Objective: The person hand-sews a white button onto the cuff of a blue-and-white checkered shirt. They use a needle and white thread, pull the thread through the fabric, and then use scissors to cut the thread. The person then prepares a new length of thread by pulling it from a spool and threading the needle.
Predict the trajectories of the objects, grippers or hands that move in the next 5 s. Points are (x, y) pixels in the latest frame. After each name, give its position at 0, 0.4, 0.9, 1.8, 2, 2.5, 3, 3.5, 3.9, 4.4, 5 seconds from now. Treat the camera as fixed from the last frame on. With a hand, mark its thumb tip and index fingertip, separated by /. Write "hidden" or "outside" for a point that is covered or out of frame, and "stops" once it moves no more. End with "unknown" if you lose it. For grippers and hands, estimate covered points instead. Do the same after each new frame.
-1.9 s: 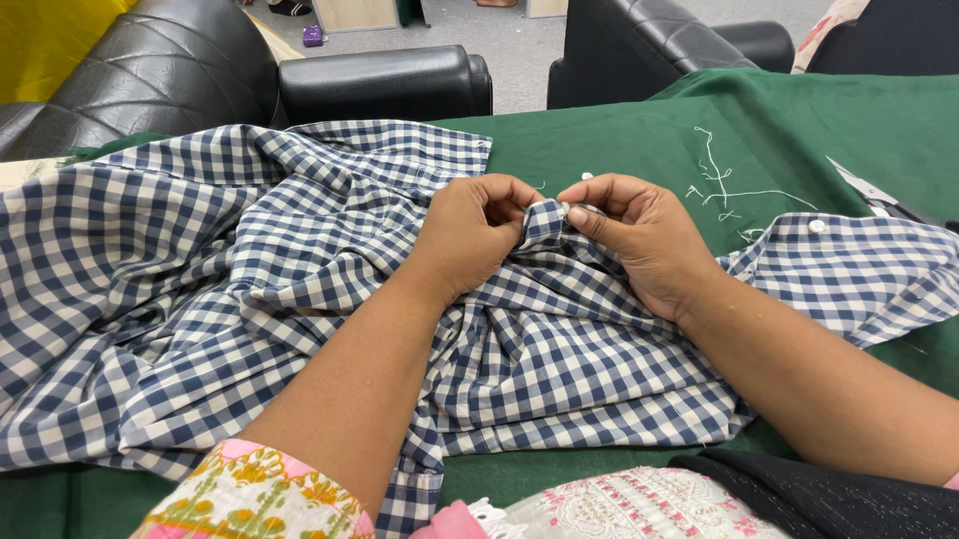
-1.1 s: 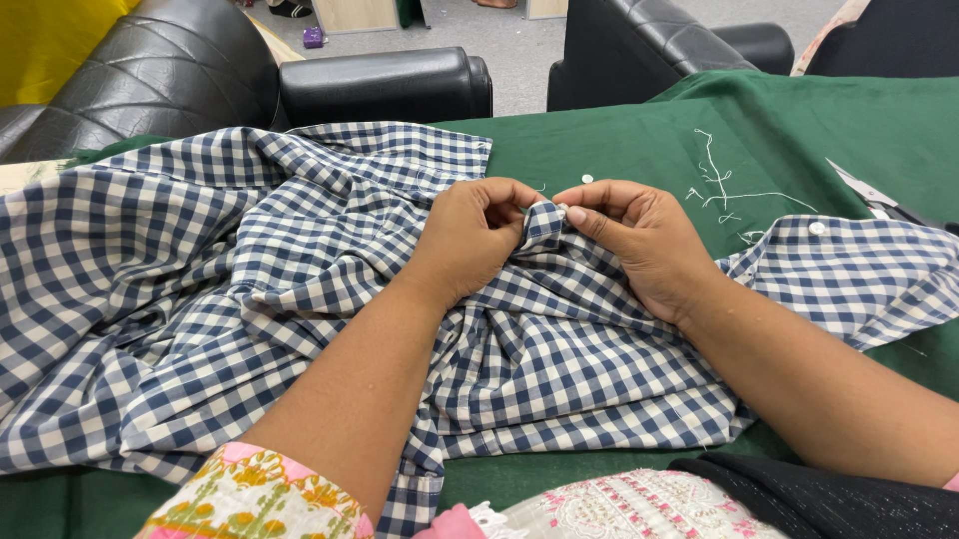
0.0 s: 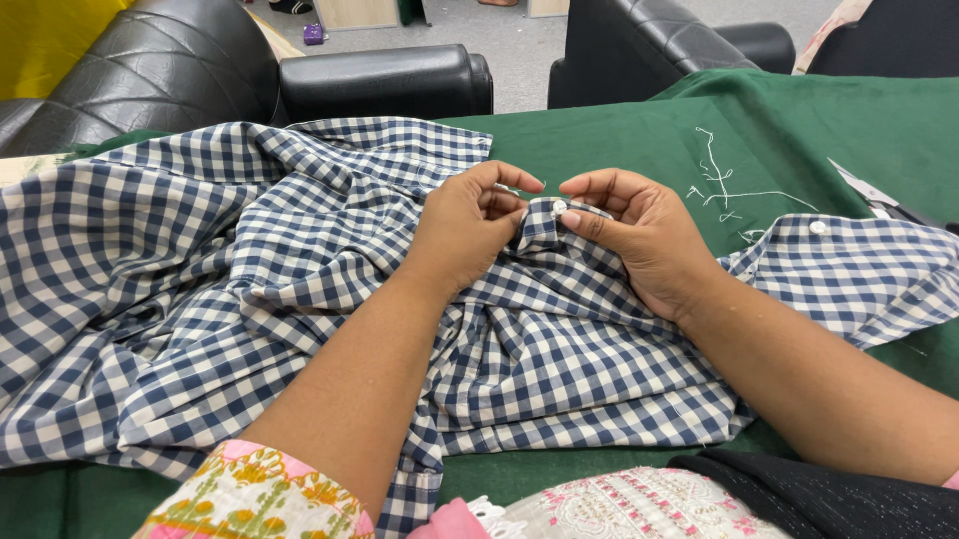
sewing needle with white thread: hidden hidden hidden hidden hidden (573, 219) (588, 230) (584, 223) (579, 216) (573, 205) (552, 226)
left hand: (527, 216)/(535, 192) (531, 217)/(536, 193) (532, 214)/(545, 188) (560, 203)/(531, 229) (552, 194)/(518, 214) (548, 201)/(552, 172) (578, 241)/(585, 211) (563, 195)/(558, 201) (557, 189)/(566, 188) (560, 175)/(558, 184) (526, 171)/(526, 181)
right hand: (569, 218)/(566, 192) (568, 218)/(558, 207) (571, 218)/(562, 203) (575, 211)/(562, 197) (574, 211)/(562, 201) (579, 205)/(574, 197) (581, 199)/(578, 202) (576, 209)/(564, 199) (573, 209)/(572, 200) (584, 197)/(588, 182) (572, 222)/(589, 185)

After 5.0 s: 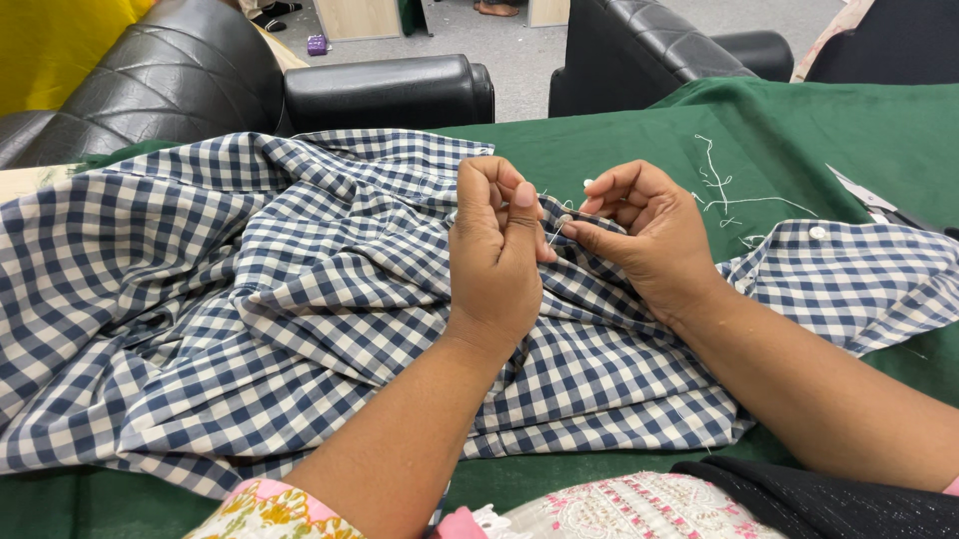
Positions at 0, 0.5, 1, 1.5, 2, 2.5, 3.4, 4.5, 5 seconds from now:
sewing needle with white thread: (554, 234) (558, 234) (560, 231) (561, 233) (569, 226) (587, 221) (572, 222) hidden hidden
left hand: (528, 179)/(528, 190) (540, 200)/(540, 209) (547, 205)/(535, 203) (550, 216)/(533, 185) (573, 231)/(566, 183) (581, 219)/(567, 186) (562, 217)/(552, 183) (566, 226)/(558, 244) (565, 232)/(555, 249)
right hand: (574, 229)/(591, 192) (577, 224)/(595, 208) (585, 226)/(596, 203) (573, 219)/(568, 228) (608, 197)/(594, 220) (607, 196)/(583, 216) (592, 195)/(575, 226) (577, 224)/(572, 215) (577, 223)/(578, 221)

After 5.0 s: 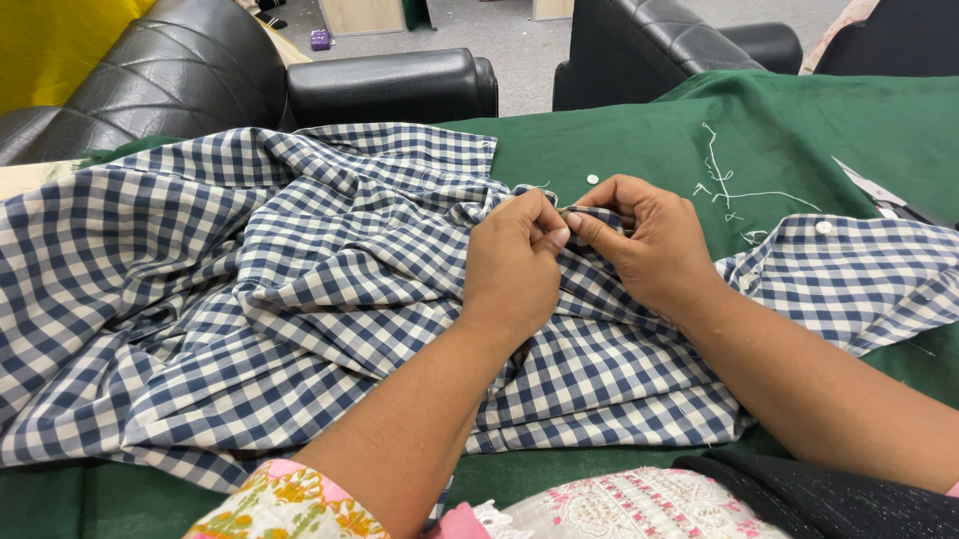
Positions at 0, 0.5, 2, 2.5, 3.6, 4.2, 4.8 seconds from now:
small white button: hidden (579, 201) hidden hidden (574, 209) (562, 214) (565, 213)
sewing needle with white thread: hidden (562, 228) hidden hidden (560, 198) (551, 201) (542, 198)
left hand: (565, 227)/(556, 243) (565, 246)/(557, 239) (569, 233)/(585, 257) (586, 232)/(572, 290) (533, 194)/(552, 223) (542, 192)/(539, 197) (555, 205)/(548, 215)
right hand: (578, 218)/(579, 215) (587, 208)/(582, 187) (581, 216)/(567, 209) (577, 231)/(560, 220) (576, 215)/(567, 195) (573, 224)/(568, 211) (573, 220)/(574, 210)

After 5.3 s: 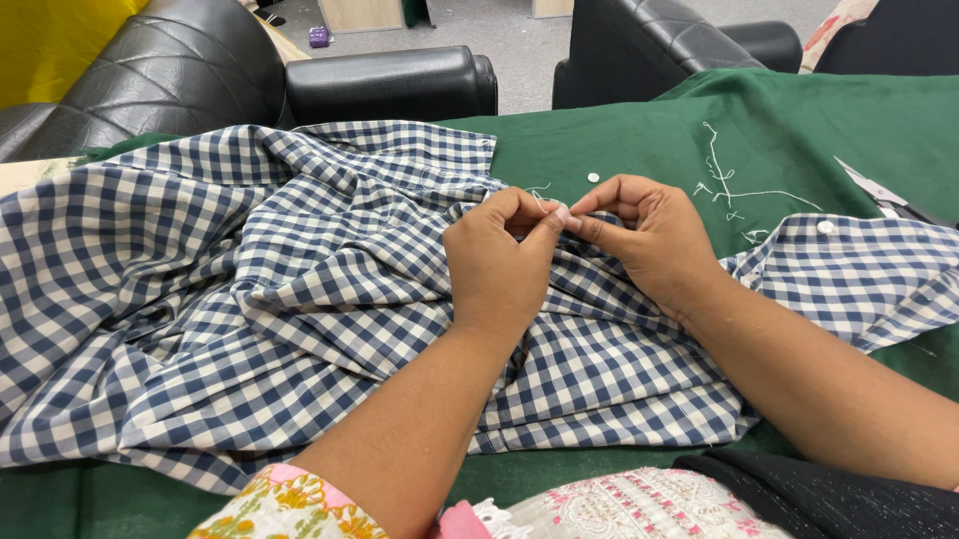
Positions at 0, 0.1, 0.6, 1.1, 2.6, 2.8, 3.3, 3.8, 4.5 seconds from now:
sewing needle with white thread: (544, 202) (543, 201) (555, 195) hidden (547, 194) (544, 194) (549, 218) (499, 194) (535, 203)
left hand: (561, 208)/(558, 220) (560, 211)/(559, 221) (562, 206)/(558, 214) (567, 215)/(559, 225) (537, 196)/(542, 215) (546, 202)/(548, 217) (548, 204)/(541, 216) (456, 182)/(467, 182) (527, 202)/(530, 200)
right hand: (574, 222)/(576, 214) (571, 224)/(571, 220) (579, 211)/(579, 198) (575, 216)/(572, 204) (564, 241)/(559, 216) (566, 238)/(565, 221) (567, 238)/(570, 224) (572, 226)/(570, 215) (569, 227)/(559, 215)

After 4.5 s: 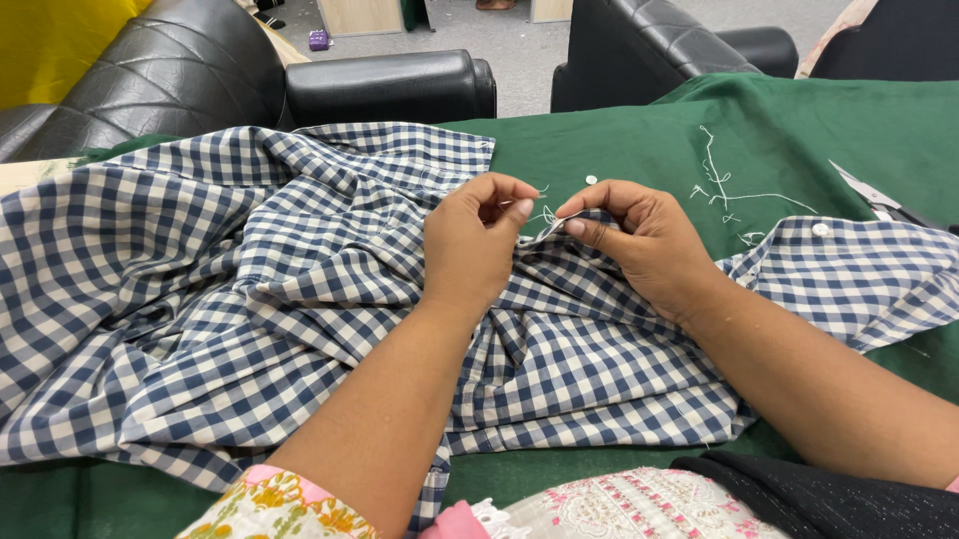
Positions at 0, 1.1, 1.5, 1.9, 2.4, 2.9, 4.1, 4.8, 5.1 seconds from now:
sewing needle with white thread: (535, 204) (550, 221) (548, 222) (546, 225) (546, 219) (548, 223) hidden hidden hidden
left hand: (527, 203)/(530, 201) (539, 236)/(544, 230) (534, 242)/(540, 233) (542, 243)/(544, 232) (534, 227)/(531, 227) (536, 237)/(535, 242) (565, 224)/(564, 231) (569, 203)/(565, 208) (555, 208)/(553, 204)
right hand: (569, 228)/(559, 216) (574, 223)/(566, 216) (573, 223)/(561, 213) (569, 228)/(558, 219) (577, 218)/(570, 196) (575, 220)/(571, 196) (574, 228)/(582, 196) (586, 210)/(574, 201) (580, 217)/(571, 200)

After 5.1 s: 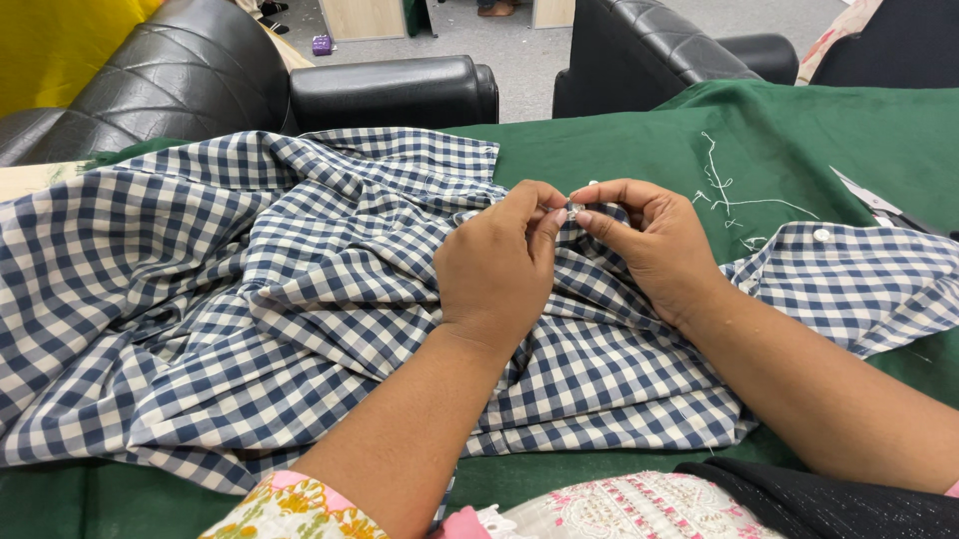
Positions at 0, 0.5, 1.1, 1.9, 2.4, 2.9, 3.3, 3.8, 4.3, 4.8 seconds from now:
sewing needle with white thread: hidden (561, 214) (573, 212) (580, 205) (572, 207) (579, 190) (569, 198) (584, 208) (589, 222) (594, 215)
left hand: (560, 211)/(557, 207) (555, 220)/(548, 225) (566, 229)/(558, 232) (577, 228)/(578, 195) (567, 221)/(553, 176) (573, 228)/(556, 218) (570, 224)/(555, 230) (584, 229)/(569, 220) (574, 239)/(576, 249) (577, 236)/(576, 244)
right hand: (583, 221)/(575, 203) (582, 221)/(588, 191) (582, 223)/(594, 200) (586, 220)/(597, 195) (577, 229)/(587, 206) (584, 220)/(594, 200) (584, 225)/(593, 204) (601, 198)/(592, 203) (603, 198)/(599, 218) (601, 193)/(595, 210)

